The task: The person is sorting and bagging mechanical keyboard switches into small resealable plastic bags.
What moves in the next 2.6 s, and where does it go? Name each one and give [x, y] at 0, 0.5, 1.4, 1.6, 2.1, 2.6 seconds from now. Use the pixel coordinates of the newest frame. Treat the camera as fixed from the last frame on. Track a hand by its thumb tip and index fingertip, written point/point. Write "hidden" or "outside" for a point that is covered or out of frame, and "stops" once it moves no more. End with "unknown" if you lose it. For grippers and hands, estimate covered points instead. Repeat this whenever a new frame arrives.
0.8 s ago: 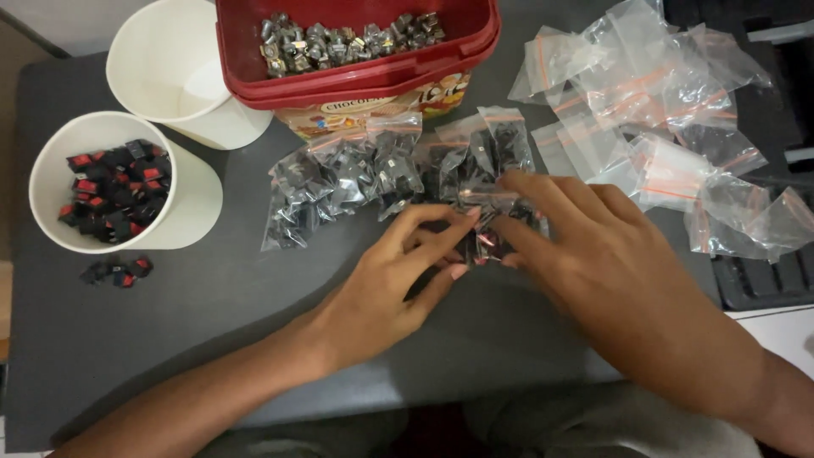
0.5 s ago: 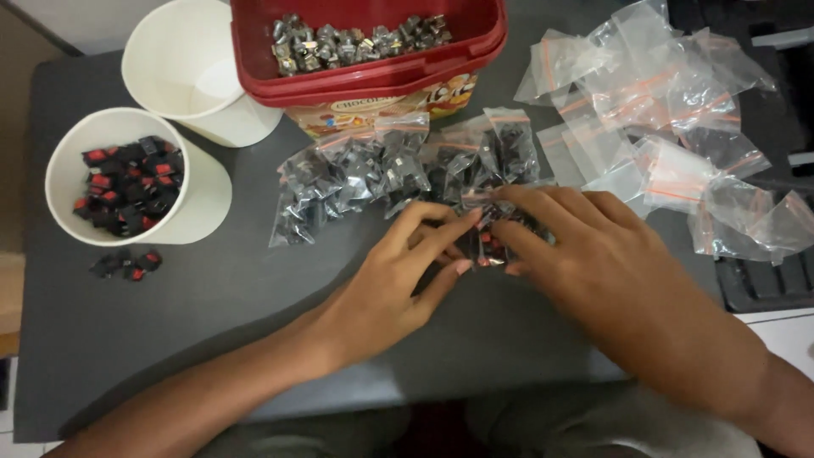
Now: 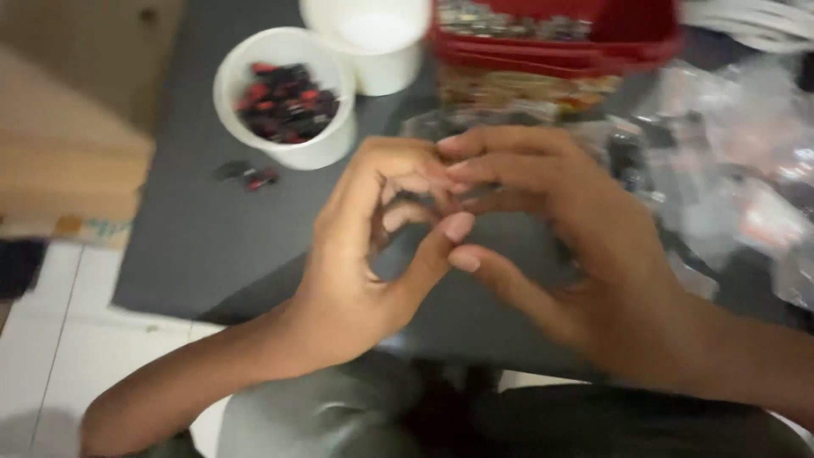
white paper cup of black and red switches: [287, 99] [287, 99] [287, 99] [287, 99] [267, 93] [259, 111]
left hand: [458, 218]/[447, 188] [150, 166]/[168, 159] [239, 206]/[252, 177] [236, 205]/[232, 161] [264, 220]/[205, 139] [261, 224]/[258, 171]
right hand: [460, 253]/[455, 171] [227, 188]/[200, 172] [323, 161]/[253, 148] [296, 151]/[249, 112] [289, 173]/[295, 121] [281, 132]/[270, 72]

